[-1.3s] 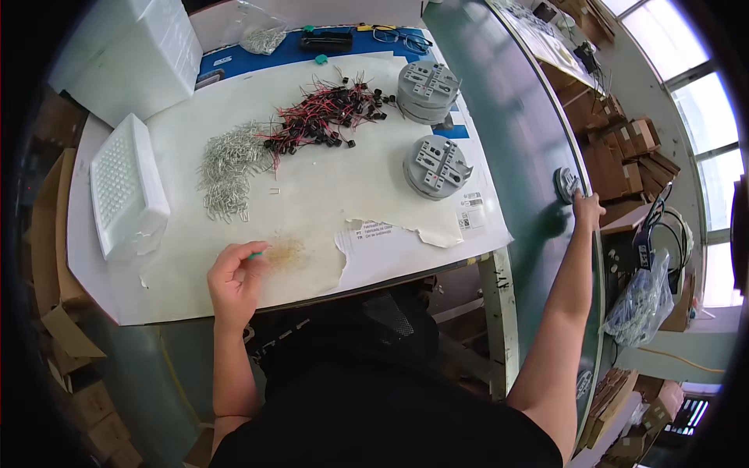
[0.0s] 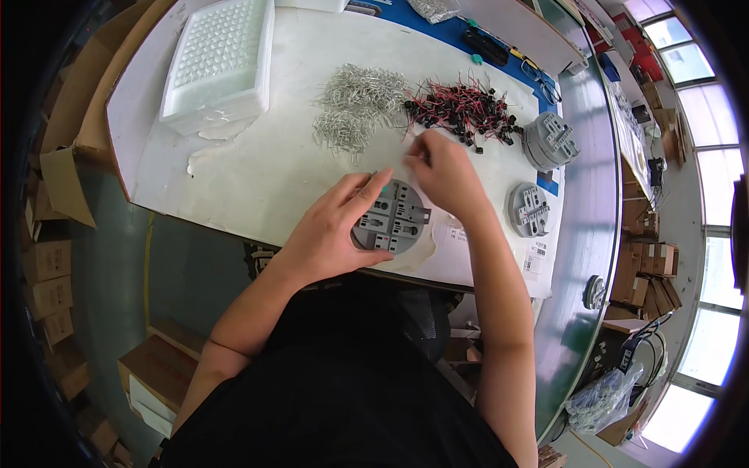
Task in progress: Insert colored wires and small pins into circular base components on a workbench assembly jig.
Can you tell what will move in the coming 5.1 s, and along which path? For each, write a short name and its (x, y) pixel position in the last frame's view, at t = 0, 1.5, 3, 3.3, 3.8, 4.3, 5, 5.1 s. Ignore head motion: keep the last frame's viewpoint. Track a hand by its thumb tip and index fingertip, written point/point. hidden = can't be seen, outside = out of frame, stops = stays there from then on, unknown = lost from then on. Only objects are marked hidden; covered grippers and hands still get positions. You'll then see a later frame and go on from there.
gray circular base: (390, 216) (405, 230) (414, 214) (414, 214) (414, 214) (410, 224) stops
flathead screwdriver: (408, 135) (478, 189) (480, 246) (476, 247) (466, 257) (429, 226) (486, 252) (474, 245)
small green block: (385, 181) (417, 203) (422, 200) stops
black component with red wires: hidden hidden (446, 246) (442, 246) (434, 250) (428, 237) (423, 235) hidden
left hand: (387, 257)/(391, 170) (414, 212)/(420, 193) (431, 254)/(429, 249) (421, 254)/(421, 245) (416, 252)/(412, 247) (403, 234)/(402, 227) (406, 234)/(406, 220) (407, 234)/(408, 213)
right hand: (410, 159)/(417, 154) (461, 183)/(450, 194) (440, 252)/(448, 236) (440, 255)/(444, 240) (430, 256)/(439, 243) (434, 246)/(435, 236) (472, 225)/(447, 245) (465, 218)/(440, 238)

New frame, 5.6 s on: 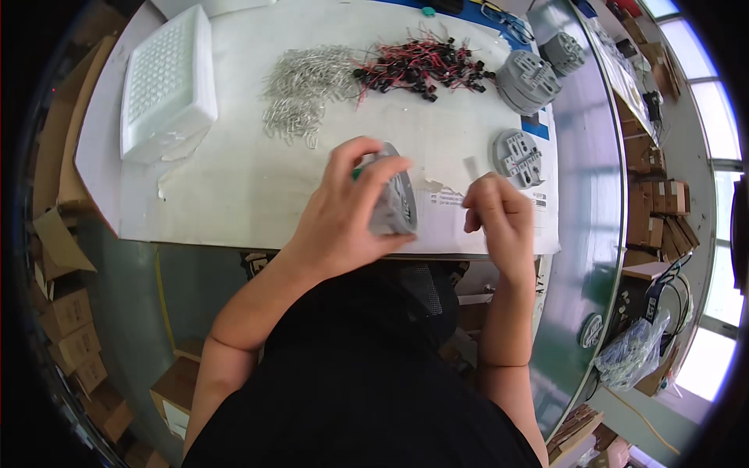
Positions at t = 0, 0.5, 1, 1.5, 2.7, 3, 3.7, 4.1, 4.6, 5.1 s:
gray circular base: (394, 193) (386, 197) (376, 191) (372, 190) (361, 192) (358, 190) (615, 233) (623, 260) stops
gray circular base: (516, 158) (516, 158) (516, 158) (516, 158) (516, 158) (516, 158) (516, 158) (511, 155) (384, 196) (386, 197)
flathead screwdriver: (476, 178) (402, 206) (395, 206) (395, 204) (385, 200) (393, 199) (629, 245) (542, 170) (398, 95) (389, 88)
left hand: (403, 238)/(416, 161) (388, 246)/(369, 154) (394, 245)/(370, 154) (394, 243)/(369, 153) (396, 244)/(370, 153) (389, 242)/(372, 151) (329, 180)/(337, 166) (345, 192)/(346, 164) (385, 237)/(380, 154) (384, 236)/(382, 166)
right hand: (497, 173)/(478, 204) (411, 205)/(437, 220) (404, 209)/(426, 225) (405, 206)/(425, 223) (397, 204)/(423, 220) (405, 209)/(429, 214) (626, 232)/(629, 239) (527, 169)/(534, 171) (389, 115)/(397, 105) (371, 100)/(381, 89)

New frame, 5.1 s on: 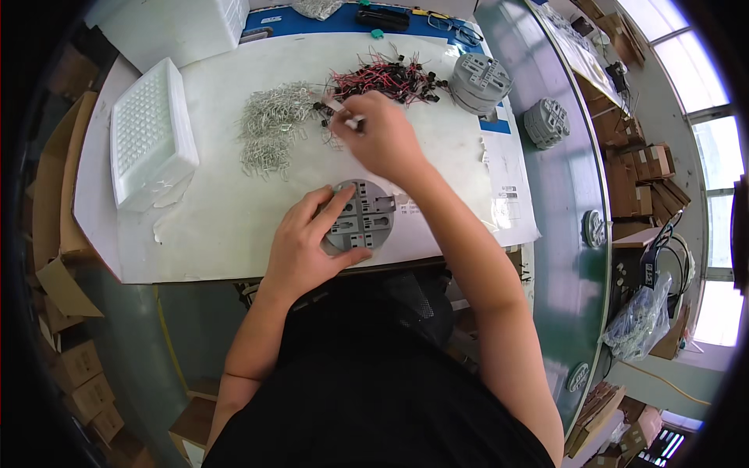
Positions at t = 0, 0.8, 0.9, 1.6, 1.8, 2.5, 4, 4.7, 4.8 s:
gray circular base: (358, 216) (364, 216) (363, 217) (361, 218) (361, 213) (359, 216) (374, 216) (388, 215) (394, 221)
flathead screwdriver: (348, 116) (431, 128) (416, 131) (424, 136) (412, 147) (389, 167) (415, 159) (437, 142) (444, 146)
small green block: hidden (348, 192) (347, 192) hidden hidden hidden hidden (374, 182) (378, 187)
left hand: (365, 252)/(350, 188) (375, 255)/(363, 189) (374, 254)/(363, 190) (373, 253)/(362, 187) (377, 251)/(360, 183) (374, 252)/(357, 182) (371, 198)/(372, 180) (383, 240)/(383, 174) (381, 259)/(384, 186)
right hand: (333, 130)/(341, 118) (413, 148)/(419, 144) (402, 147)/(410, 143) (402, 161)/(400, 156) (395, 169)/(398, 169) (379, 179)/(396, 182) (401, 162)/(396, 178) (436, 141)/(409, 157) (445, 144)/(417, 158)

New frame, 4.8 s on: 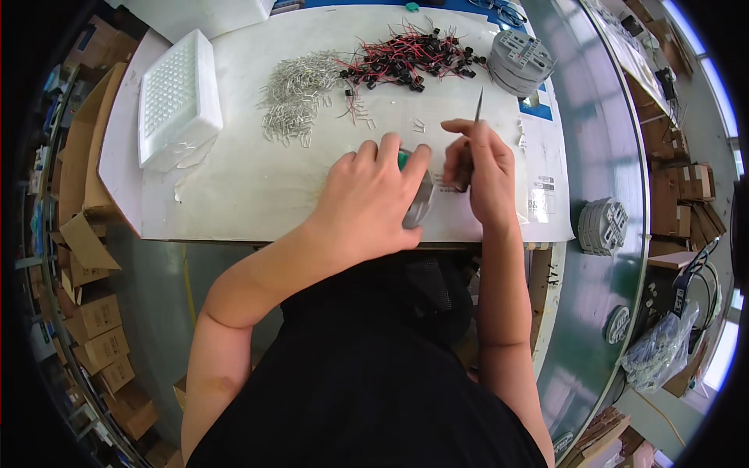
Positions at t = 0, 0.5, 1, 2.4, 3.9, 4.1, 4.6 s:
gray circular base: (415, 197) (361, 185) (364, 183) (386, 180) (389, 178) (340, 193) (360, 191)
stack of gray circular bases: (602, 227) (601, 238) (596, 158) (543, 123) stops
flathead screwdriver: (476, 121) (609, 270) hidden (394, 188) (393, 184) (436, 156) (358, 76)
small green block: (404, 159) hidden hidden hidden hidden (307, 194) (358, 160)
left hand: (400, 236)/(410, 158) (367, 231)/(346, 154) (363, 228)/(342, 151) (383, 230)/(366, 137) (382, 227)/(364, 137) (356, 226)/(332, 139) (376, 183)/(361, 148)
right hand: (477, 119)/(447, 131) (582, 261)/(623, 252) (580, 186)/(613, 166) (410, 194)/(426, 195) (415, 191)/(435, 194) (427, 169)/(438, 169) (359, 96)/(366, 90)

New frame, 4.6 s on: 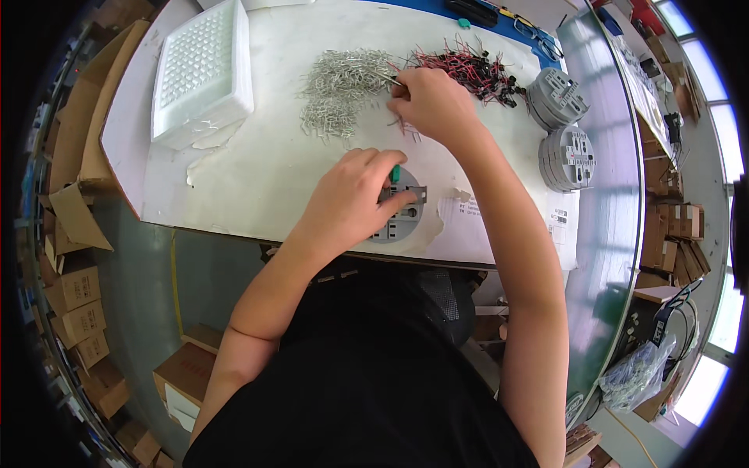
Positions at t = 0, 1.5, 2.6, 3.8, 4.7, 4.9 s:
gray circular base: (393, 205) (356, 204) (338, 201) (632, 235) (625, 277) (625, 277)
gray circular base: (576, 157) (576, 157) (576, 157) (576, 157) (511, 174) (408, 219)
flathead screwdriver: (398, 84) (453, 212) (463, 214) (644, 247) (526, 190) (469, 171)
black component with red wires: (398, 94) (413, 217) hidden hidden hidden hidden
left hand: (410, 198)/(399, 162) (390, 219)/(381, 216) (395, 213)/(387, 181) (400, 180)/(404, 166) (394, 240)/(373, 154) (410, 253)/(404, 159)
right hand: (396, 105)/(403, 99) (417, 227)/(424, 209) (434, 190)/(415, 174) (641, 240)/(643, 236) (544, 185)/(542, 197) (454, 187)/(464, 191)

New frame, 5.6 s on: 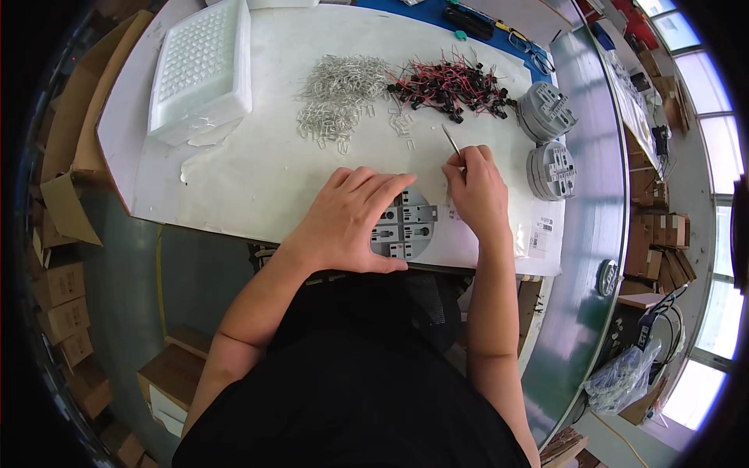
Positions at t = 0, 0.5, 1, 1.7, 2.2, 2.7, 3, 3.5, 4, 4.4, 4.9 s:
flathead screwdriver: (458, 151) (475, 175) (430, 162) (432, 168) (470, 187) (465, 184) (472, 106) (494, 196) (474, 222) (425, 225) (431, 238)
small green block: (388, 179) (401, 181) (401, 183) (396, 182) (397, 190) (406, 195) (413, 201) (417, 195) stops
black component with red wires: hidden hidden hidden hidden hidden (458, 119) (457, 118) (469, 193) (437, 228) (424, 233) (415, 236)
left hand: (400, 263)/(412, 178) (399, 255)/(409, 166) (395, 258)/(405, 169) (393, 257)/(405, 171) (403, 208)/(403, 183) (407, 206)/(409, 187) (404, 214)/(418, 188) (430, 194)/(438, 161) (416, 232)/(409, 227) (409, 230)/(404, 221) (404, 241)/(405, 227)
right hand: (451, 167)/(459, 165) (443, 186)/(453, 182) (411, 184)/(428, 167) (414, 189)/(421, 194) (446, 187)/(440, 196) (447, 179)/(444, 187) (454, 124)/(466, 120) (462, 201)/(473, 191) (432, 236)/(440, 220) (429, 239)/(434, 228) (431, 245)/(432, 236)

